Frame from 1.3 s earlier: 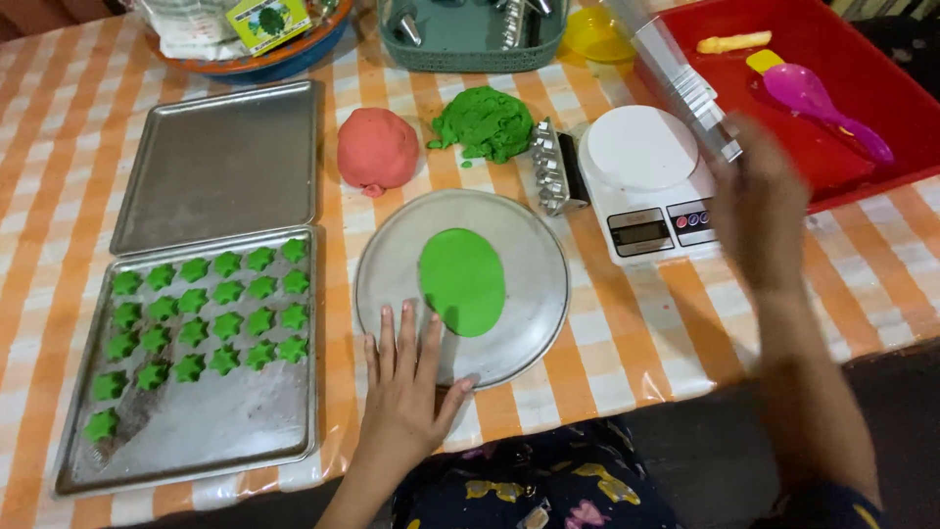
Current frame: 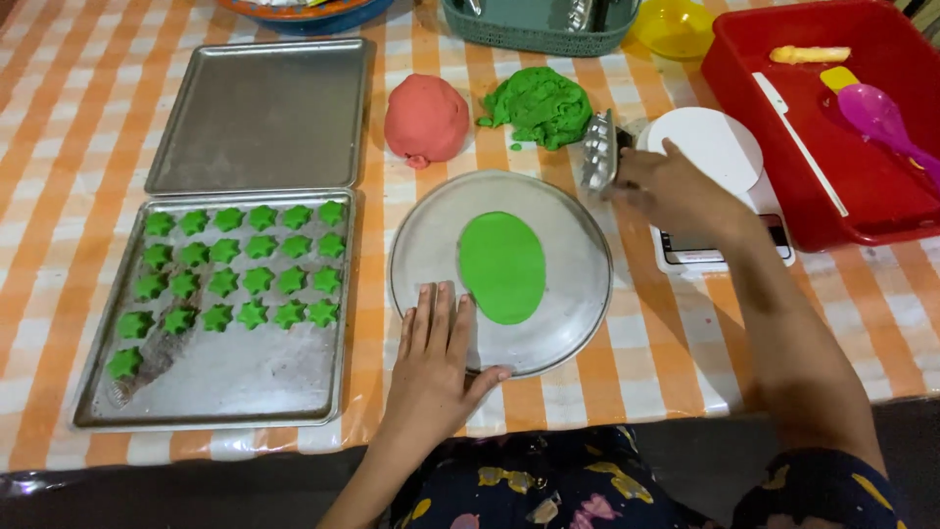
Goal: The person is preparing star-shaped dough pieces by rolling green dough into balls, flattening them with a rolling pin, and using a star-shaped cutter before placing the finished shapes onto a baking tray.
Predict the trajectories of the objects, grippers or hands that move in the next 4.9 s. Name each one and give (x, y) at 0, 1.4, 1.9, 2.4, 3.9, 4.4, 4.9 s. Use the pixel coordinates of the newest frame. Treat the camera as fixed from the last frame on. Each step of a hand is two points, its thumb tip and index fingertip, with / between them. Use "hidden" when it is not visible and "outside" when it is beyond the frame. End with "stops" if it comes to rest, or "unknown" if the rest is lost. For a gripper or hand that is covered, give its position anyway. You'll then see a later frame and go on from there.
metal star cutter with black handle: (604, 154) (510, 258) (507, 260) (507, 263) (510, 294) stops
left hand: (508, 371)/(467, 295) (509, 370)/(470, 298) (510, 372)/(470, 300) (509, 372)/(470, 299) (539, 208)/(569, 161) (540, 198)/(567, 165) (548, 198)/(576, 158)
right hand: (621, 186)/(602, 197) (505, 220)/(486, 213) (504, 226)/(498, 225) (547, 227)/(495, 208) (621, 148)/(594, 134) (607, 194)/(592, 208) (536, 320)/(523, 257)

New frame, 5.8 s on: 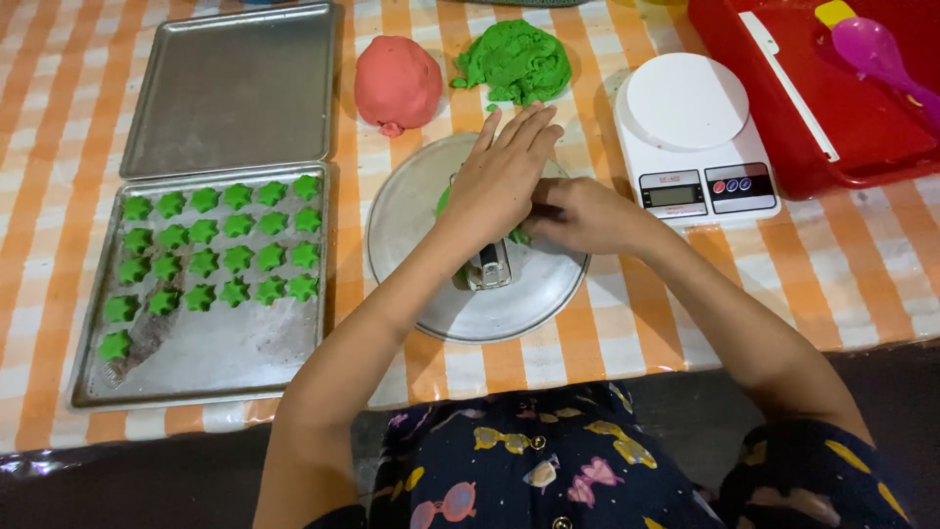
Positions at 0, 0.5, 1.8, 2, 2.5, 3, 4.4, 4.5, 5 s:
left hand: (508, 176)/(555, 129) (506, 179)/(557, 132) (510, 176)/(556, 133) (510, 178)/(554, 135) (508, 180)/(554, 136) (508, 179)/(553, 137) (509, 171)/(542, 132) (506, 179)/(543, 138) (505, 189)/(540, 164)
right hand: (527, 228)/(522, 218) (533, 211)/(547, 219) (495, 228)/(491, 197) (498, 226)/(492, 199) (510, 224)/(496, 195) (508, 229)/(494, 197) (600, 43)/(579, 71) outside (488, 23)/outside

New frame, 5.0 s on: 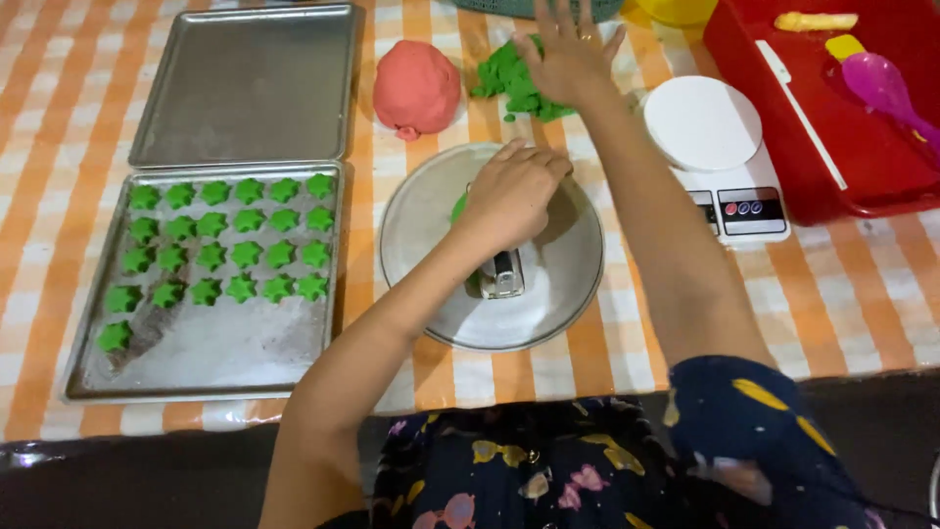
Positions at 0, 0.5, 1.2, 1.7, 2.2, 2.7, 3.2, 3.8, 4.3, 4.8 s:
metal star cutter with black handle: (501, 269) (506, 265) (503, 236) stops
flattened green dough sheet: (458, 210) (458, 210) (458, 210) (458, 210) (469, 246) (469, 243) (469, 244) (467, 240) (459, 238) (446, 276)
left hand: (525, 201)/(562, 178) (554, 185)/(574, 160) (460, 183)/(503, 142) (467, 212)/(488, 158) (467, 214)/(497, 179) (468, 213)/(499, 187) (468, 213)/(484, 189) (461, 209)/(459, 191) (438, 224)/(445, 222) (436, 300)/(442, 264)
right hand: (518, 36)/outside (520, 261)/(507, 251) (528, 248)/(495, 252) stops

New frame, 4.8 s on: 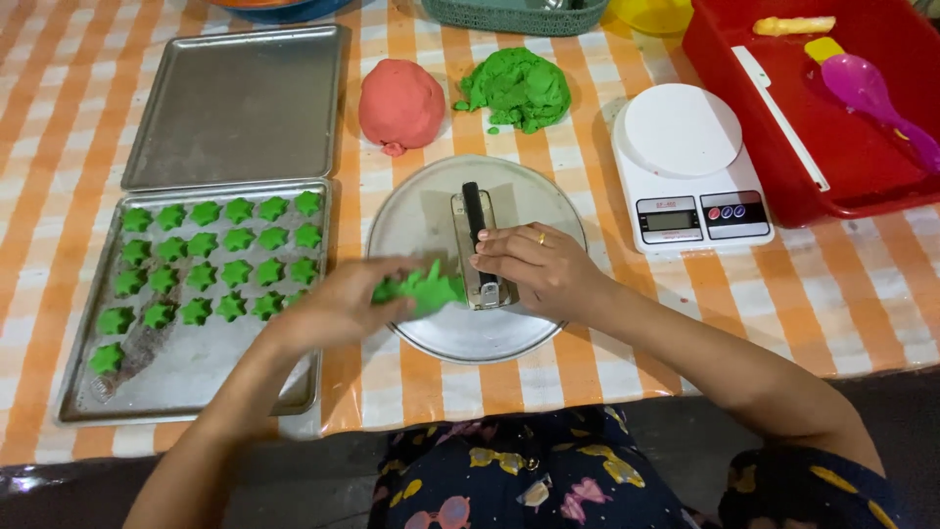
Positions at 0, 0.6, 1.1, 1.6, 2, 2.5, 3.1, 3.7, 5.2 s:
flattened green dough sheet: (423, 289) (544, 281) hidden hidden hidden hidden hidden hidden hidden
left hand: (411, 315)/(419, 278) (489, 244)/(515, 215) (515, 90)/(562, 54) (566, 148)/(590, 140) (504, 164)/(570, 130) (507, 152)/(567, 116) (527, 142)/(566, 119) (528, 144)/(569, 116) (498, 332)/(444, 253)
right hand: (495, 256)/(475, 265) (495, 267)/(475, 266) (501, 258)/(475, 266) (506, 256)/(472, 266) (542, 247)/(523, 237) (508, 258)/(505, 251) (502, 248)/(507, 240) (534, 224)/(527, 215) (464, 229)/(444, 182)

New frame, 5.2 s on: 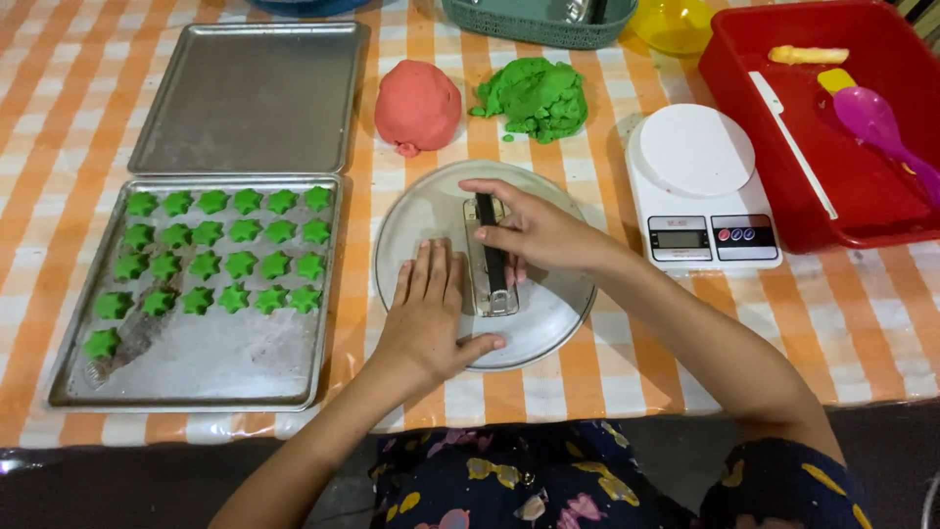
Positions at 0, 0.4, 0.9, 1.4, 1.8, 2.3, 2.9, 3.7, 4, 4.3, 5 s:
metal star cutter with black handle: (491, 254) (489, 253) (487, 252) (488, 248) (481, 188) (586, 85) (607, 128) (616, 128) stops
left hand: (508, 339)/(457, 256) (507, 340)/(456, 254) (505, 341)/(456, 256) (505, 339)/(456, 255) (504, 341)/(455, 257) (504, 338)/(457, 252) (502, 333)/(459, 252) (481, 199)/(484, 207) (483, 200)/(479, 208) (489, 198)/(481, 208) (499, 210)/(493, 211)
right hand: (482, 234)/(463, 186) (478, 233)/(462, 186) (479, 231)/(463, 185) (482, 222)/(464, 182) (478, 143)/(459, 124) (577, 93)/(586, 12) (622, 116)/(619, 75) (534, 230)/(520, 221) stops

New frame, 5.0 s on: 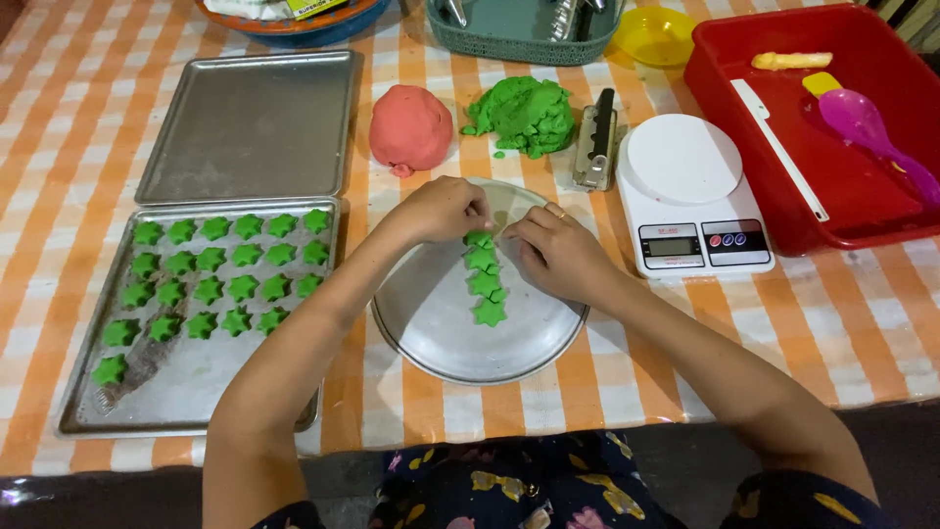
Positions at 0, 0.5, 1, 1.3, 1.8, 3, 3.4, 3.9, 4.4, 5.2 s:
green dough star: (479, 240) (479, 234) (479, 234) (479, 234) (485, 241) (495, 224) (485, 222) (491, 221) (495, 230) (502, 233)
left hand: (489, 224)/(484, 225) (472, 197)/(474, 199) (537, 98)/(536, 116) (517, 167)/(517, 169) (471, 235)/(471, 243) (497, 220)/(512, 207) (485, 218)/(502, 208) (494, 226)/(506, 195) (501, 245)/(510, 204) (507, 244)/(512, 218)
right hand: (522, 244)/(508, 237) (521, 243)/(508, 237) (526, 246)/(513, 236) (521, 245)/(516, 244) (521, 244)/(517, 243) (497, 247)/(495, 246) (497, 246)/(493, 248) (507, 230)/(503, 219) (545, 215)/(531, 211) (532, 222)/(538, 208)

